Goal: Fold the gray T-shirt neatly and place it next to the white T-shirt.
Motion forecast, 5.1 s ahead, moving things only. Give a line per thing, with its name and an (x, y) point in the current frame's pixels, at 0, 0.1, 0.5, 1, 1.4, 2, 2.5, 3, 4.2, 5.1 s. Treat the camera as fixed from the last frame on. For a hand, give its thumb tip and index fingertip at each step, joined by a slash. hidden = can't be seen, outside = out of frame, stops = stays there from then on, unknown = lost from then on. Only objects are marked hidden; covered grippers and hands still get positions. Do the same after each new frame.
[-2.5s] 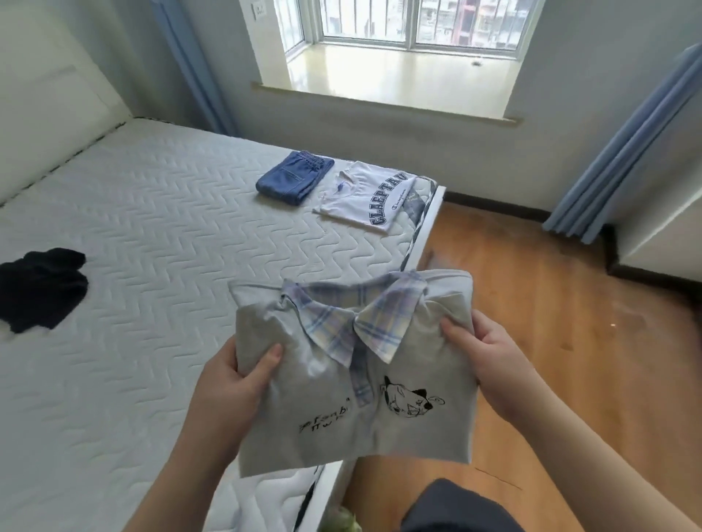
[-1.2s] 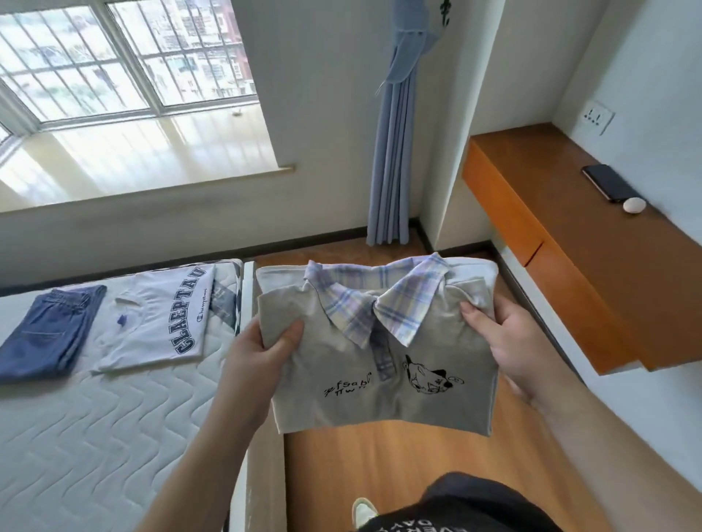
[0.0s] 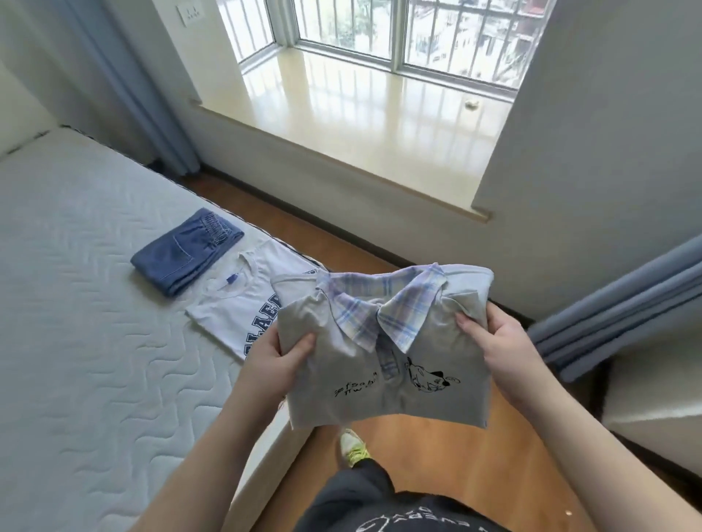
gray T-shirt with plaid collar: (384, 349) (365, 325) (314, 280) (295, 252) (269, 276) (252, 272) (257, 285) (266, 297) (259, 293) (260, 293)
left hand: (311, 338)/(310, 325) (295, 321)/(293, 307) (257, 294)/(251, 284) (256, 291)/(251, 286) (234, 316)/(231, 313) (221, 310)/(215, 306) (211, 308)/(210, 302) (200, 299)/(199, 302) (256, 350)/(253, 356) (271, 314)/(253, 316)
right hand: (456, 315)/(447, 302) (431, 292)/(423, 279) (357, 240)/(350, 236) (322, 217)/(314, 213) (287, 231)/(279, 232) (273, 238)/(265, 237) (267, 247)/(269, 251) (256, 243)/(259, 244) (306, 283)/(318, 272) (274, 292)/(268, 279)

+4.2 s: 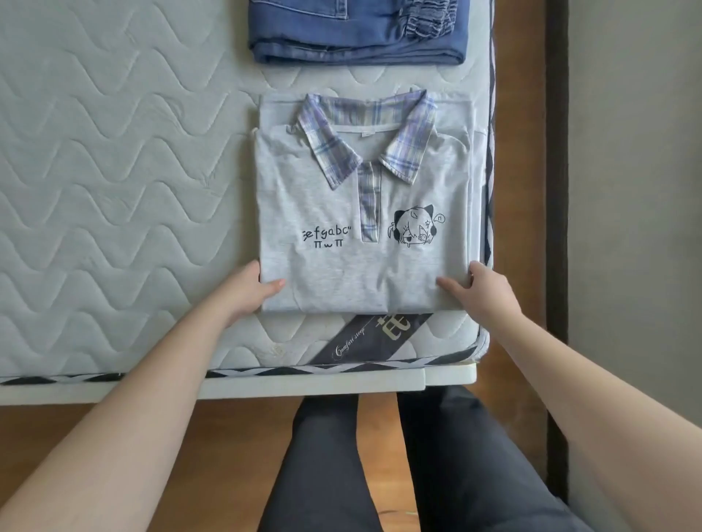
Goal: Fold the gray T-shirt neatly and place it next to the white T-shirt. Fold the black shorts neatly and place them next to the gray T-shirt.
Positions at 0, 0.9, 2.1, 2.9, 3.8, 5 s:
left hand: (285, 280)/(279, 274) (350, 255)/(329, 225) (321, 85)/(315, 78) (363, 183)/(342, 147) outside/(298, 381) unknown
right hand: (440, 276)/(473, 287) (387, 231)/(404, 197) (426, 81)/(435, 66) (391, 175)/(402, 141) (522, 496)/(550, 370) unknown

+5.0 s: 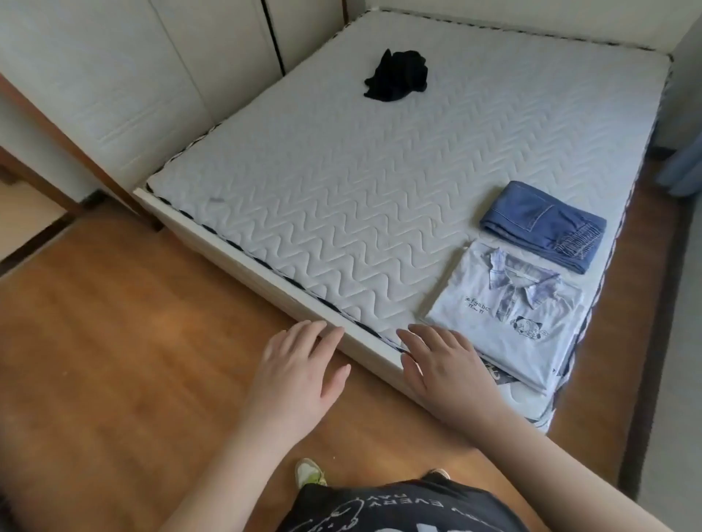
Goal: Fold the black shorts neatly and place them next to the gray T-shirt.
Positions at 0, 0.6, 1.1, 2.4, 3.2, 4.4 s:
left hand: (344, 364)/(337, 334) (61, 413)/(72, 387) (31, 312)/(26, 303) outside outside (103, 26)/(116, 23)
right hand: (409, 357)/(408, 340) (112, 374)/(136, 357) (62, 288)/(80, 277) outside (13, 104)/(32, 108) (114, 36)/(131, 42)

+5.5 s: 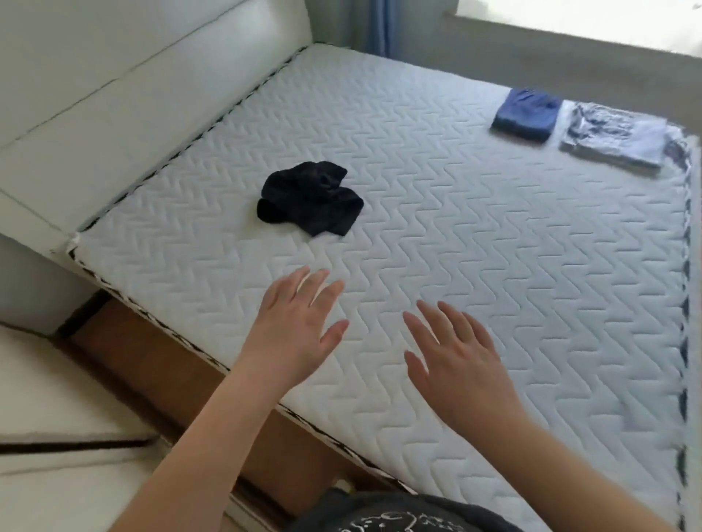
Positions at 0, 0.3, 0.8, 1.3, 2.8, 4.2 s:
black drawstring shorts: (310, 197) (310, 197) (310, 197) (310, 197) (310, 197) (301, 209)
left hand: (345, 315)/(340, 273) (369, 285)/(369, 244) (295, 251)/(295, 222) (185, 212)/(198, 186) (269, 168)/(274, 156) (292, 206)/(293, 195)
right hand: (405, 346)/(406, 306) (423, 333)/(427, 300) (341, 272)/(350, 245) (209, 231)/(228, 208) (286, 160)/(295, 146) (307, 200)/(316, 197)

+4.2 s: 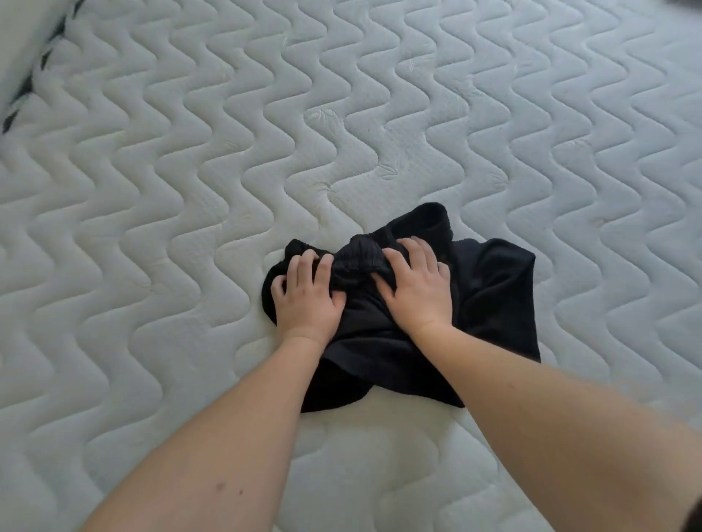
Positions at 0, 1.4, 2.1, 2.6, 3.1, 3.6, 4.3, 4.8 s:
right hand: (376, 273)/(388, 253) outside unknown

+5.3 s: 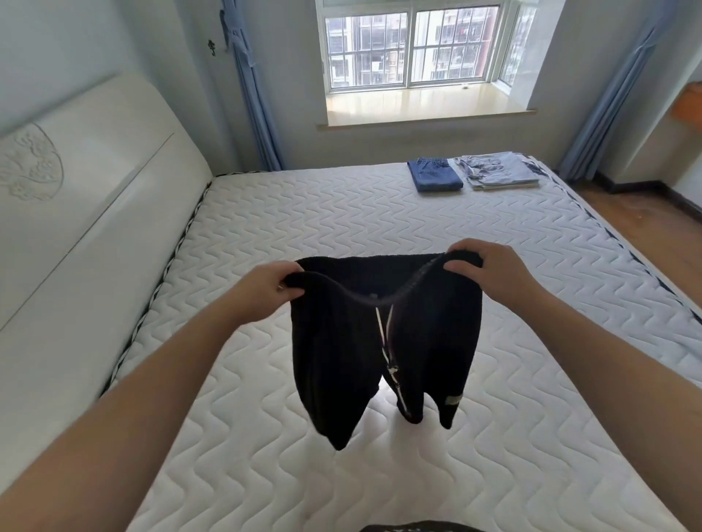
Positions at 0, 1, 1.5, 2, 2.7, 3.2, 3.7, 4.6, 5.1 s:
black drawstring shorts: (384, 335) (357, 287) (359, 253) (363, 246) (376, 286) (382, 272) (361, 285) (360, 303) (378, 336)
left hand: (300, 292)/(307, 284) (254, 183)/(243, 175) (244, 135)/(249, 124) (250, 126)/(265, 130) (303, 158)/(325, 171) (363, 181)/(362, 181) (327, 196)/(337, 183) (344, 279)/(341, 211) (388, 293)/(384, 284)
right hand: (445, 261)/(443, 255) (454, 218)/(478, 214) (467, 147)/(466, 139) (484, 135)/(475, 132) (418, 166)/(400, 175) (426, 186)/(373, 198) (423, 177)/(370, 197) (331, 243)/(355, 228) (424, 304)/(423, 292)

